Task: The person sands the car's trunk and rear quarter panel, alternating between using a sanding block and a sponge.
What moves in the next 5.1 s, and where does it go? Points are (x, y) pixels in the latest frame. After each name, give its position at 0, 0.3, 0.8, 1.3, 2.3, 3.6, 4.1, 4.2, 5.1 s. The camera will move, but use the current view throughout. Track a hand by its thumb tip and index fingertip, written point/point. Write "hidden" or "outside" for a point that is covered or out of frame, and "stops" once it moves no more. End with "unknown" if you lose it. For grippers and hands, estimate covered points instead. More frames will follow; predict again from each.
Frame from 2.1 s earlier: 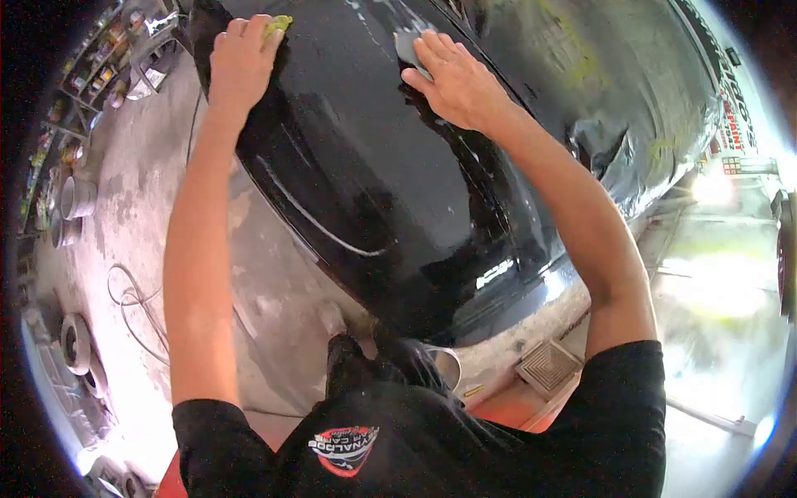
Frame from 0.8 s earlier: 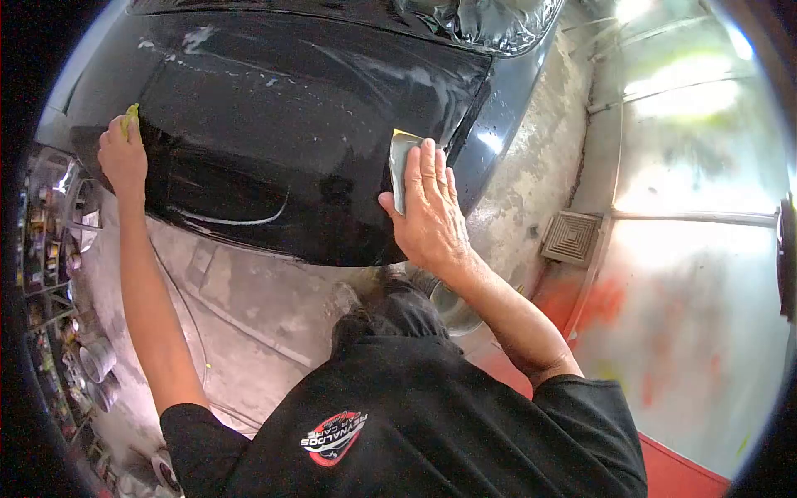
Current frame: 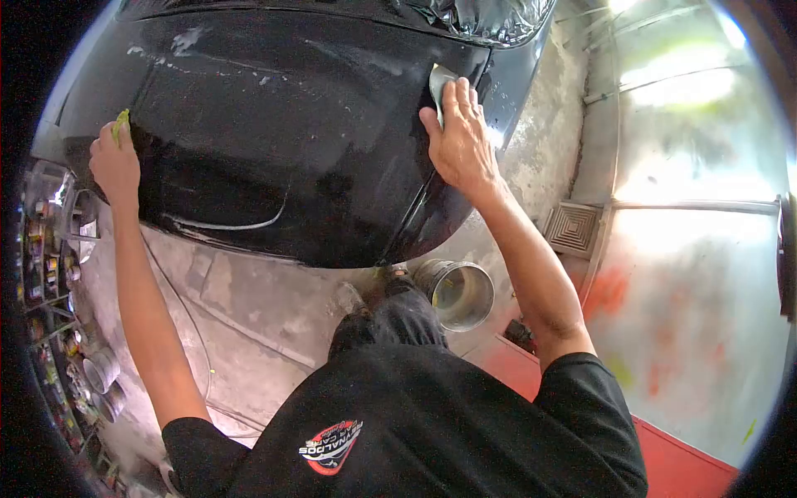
grey and yellow sanding block: (445, 95) (451, 70) (436, 89) (437, 57) (408, 115) (298, 64) (234, 62) (277, 78) (335, 142)
right hand: (428, 105)/(454, 84) (436, 88)/(457, 73) (423, 112)/(448, 80) (424, 75)/(449, 49) (393, 145)/(426, 99) (306, 102)/(303, 51) (255, 84)/(245, 48) (299, 106)/(280, 65) (370, 160)/(326, 123)

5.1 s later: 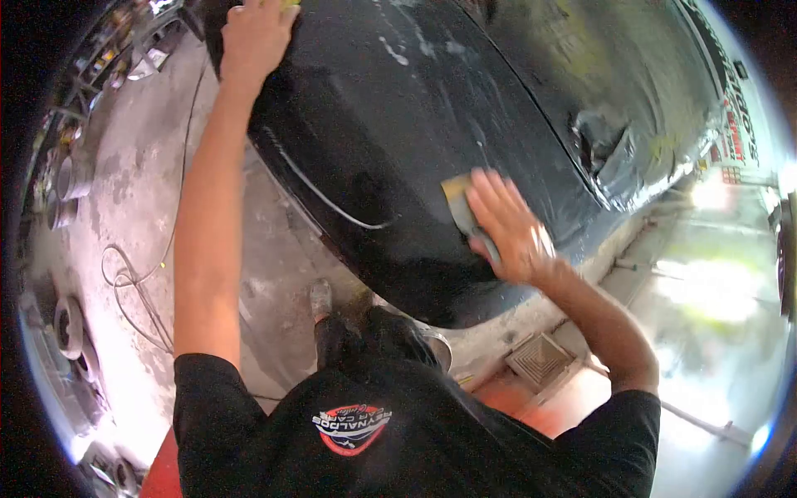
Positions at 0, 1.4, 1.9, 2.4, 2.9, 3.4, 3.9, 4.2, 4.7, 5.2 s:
grey and yellow sanding block: (464, 209) (411, 60) (469, 118) (474, 137) outside outside outside outside outside outside
yellow-green cloth: (290, 4) (267, 14) (283, 8) (287, 8) (288, 5) outside stops
left hand: (290, 8)/outside (279, 11)/outside (280, 12)/outside (284, 13)/outside (274, 10)/outside outside stops
right hand: (477, 243)/(474, 192) (412, 94)/(420, 53) (473, 153)/(481, 105) (477, 164)/(479, 110) outside outside outside outside outside outside

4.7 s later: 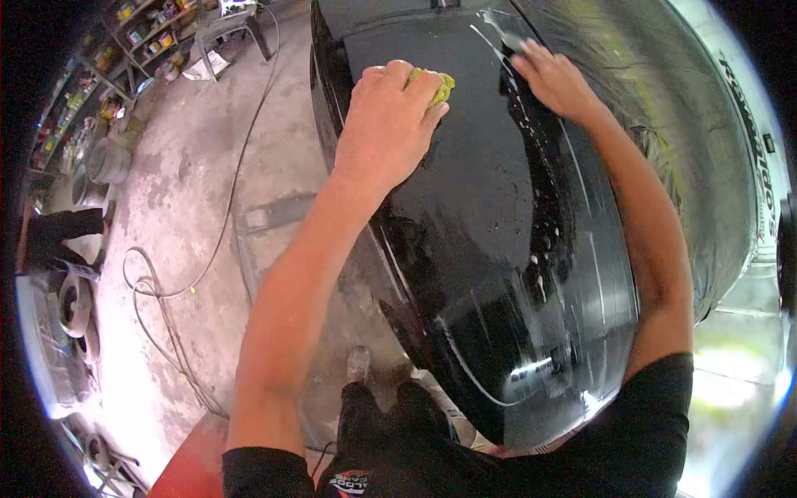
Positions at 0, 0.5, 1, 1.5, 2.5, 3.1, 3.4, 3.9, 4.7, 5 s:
grey and yellow sanding block: (517, 46) (509, 36) (500, 27) (486, 23) (576, 289) (583, 370) (605, 331) (608, 366) (508, 423) (541, 424)
yellow-green cloth: (440, 87) (434, 87) (434, 86) (435, 85) (443, 89) (450, 113) (435, 148) stops
left hand: (440, 108)/(436, 83) (439, 109)/(436, 83) (439, 109)/(436, 84) (439, 108)/(434, 85) (446, 101)/(443, 78) (465, 117)/(457, 62) (547, 186)/(559, 145) (572, 406)/(586, 374) (447, 449)/(456, 439) (444, 450)/(456, 439)
right hand: (517, 65)/(525, 49) (507, 56)/(516, 38) (500, 52)/(508, 35) (481, 30)/(492, 19) (568, 317)/(587, 275) (568, 394)/(594, 365) (592, 350)/(617, 322) (598, 383)/(616, 357) (496, 440)/(525, 414) (517, 441)/(557, 419)

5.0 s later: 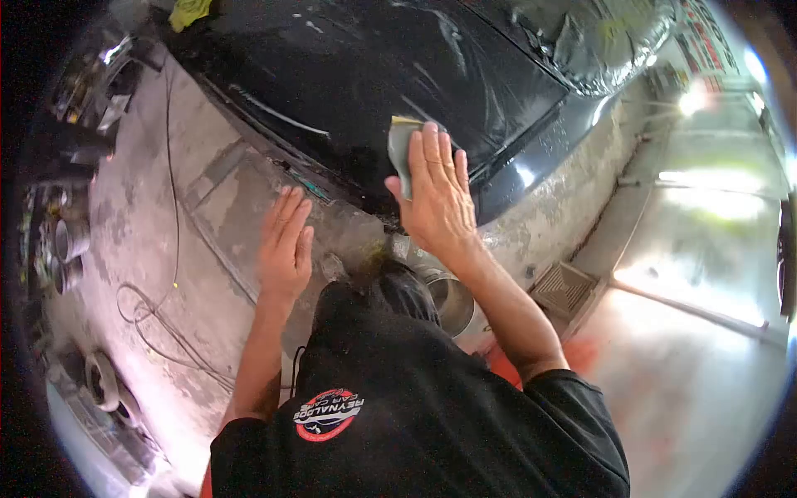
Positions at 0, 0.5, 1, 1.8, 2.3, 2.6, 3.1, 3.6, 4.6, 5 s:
grey and yellow sanding block: (403, 149) (447, 152) (418, 164) (380, 198) (441, 193) (443, 200) (352, 96) (375, 145) (332, 156) (342, 164)
left hand: (305, 225)/(307, 202) (354, 178)/(365, 149) (357, 186)/(371, 156) (380, 175)/(392, 142) (409, 199)/(393, 137) (457, 248)/(426, 162) (378, 127)/(327, 81) (402, 160)/(360, 135) (352, 172)/(320, 155) (353, 178)/(326, 156)
right hand: (390, 186)/(424, 136) (418, 174)/(463, 143) (394, 190)/(444, 157) (376, 236)/(411, 191) (459, 228)/(429, 189) (450, 195)/(422, 198) (404, 27)/(393, 4) (397, 50)/(383, 23) (392, 49)/(375, 25) (392, 49)/(373, 26)

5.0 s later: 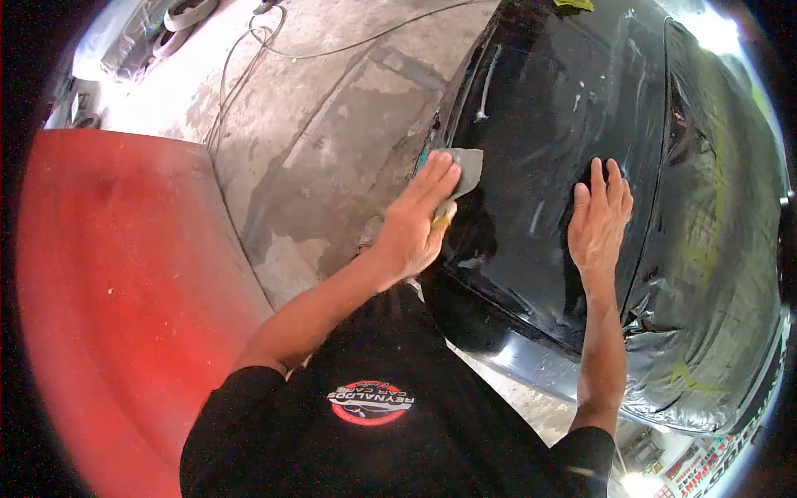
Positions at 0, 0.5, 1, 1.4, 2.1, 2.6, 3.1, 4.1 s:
grey and yellow sanding block: (460, 177) (444, 217) (467, 110) (429, 177) (487, 117) (514, 30) (499, 32) outside
left hand: (449, 192)/(462, 159) (439, 249)/(443, 208) (473, 129)/(468, 91) (429, 194)/(433, 169) (474, 144)/(486, 102) (505, 39)/(513, 20) (483, 47)/(495, 21) (513, 6)/outside
right hand: (583, 186)/(598, 161) (583, 185)/(599, 160) (581, 185)/(597, 161) (581, 184)/(594, 159) (584, 187)/(600, 162) (587, 186)/(602, 161) (575, 152)/(599, 136) (577, 152)/(601, 138)

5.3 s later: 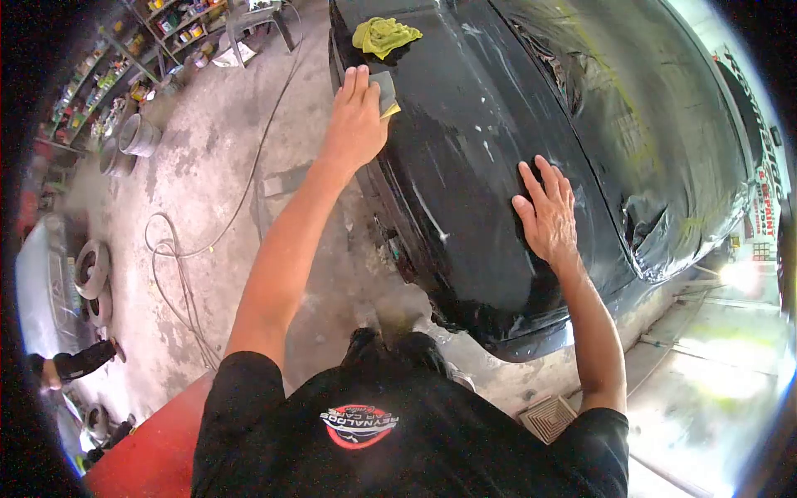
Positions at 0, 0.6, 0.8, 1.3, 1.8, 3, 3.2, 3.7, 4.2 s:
grey and yellow sanding block: (382, 95) (400, 95) (410, 127) (400, 105) (389, 83) (424, 290) (374, 181) (410, 247) (389, 204)
left hand: (379, 108)/(374, 81) (403, 109)/(394, 85) (413, 139)/(401, 117) (398, 117)/(392, 93) (389, 96)/(383, 73) (435, 286)/(422, 266) (379, 184)/(359, 167) (416, 257)/(398, 226) (393, 211)/(374, 182)
right hand: (519, 198)/(527, 164) (520, 198)/(528, 166) (522, 201)/(534, 167) (524, 204)/(535, 170) (523, 202)/(533, 167) (515, 197)/(519, 165) (514, 197)/(517, 165) (425, 130)/(431, 94) (345, 48)/(367, 25)

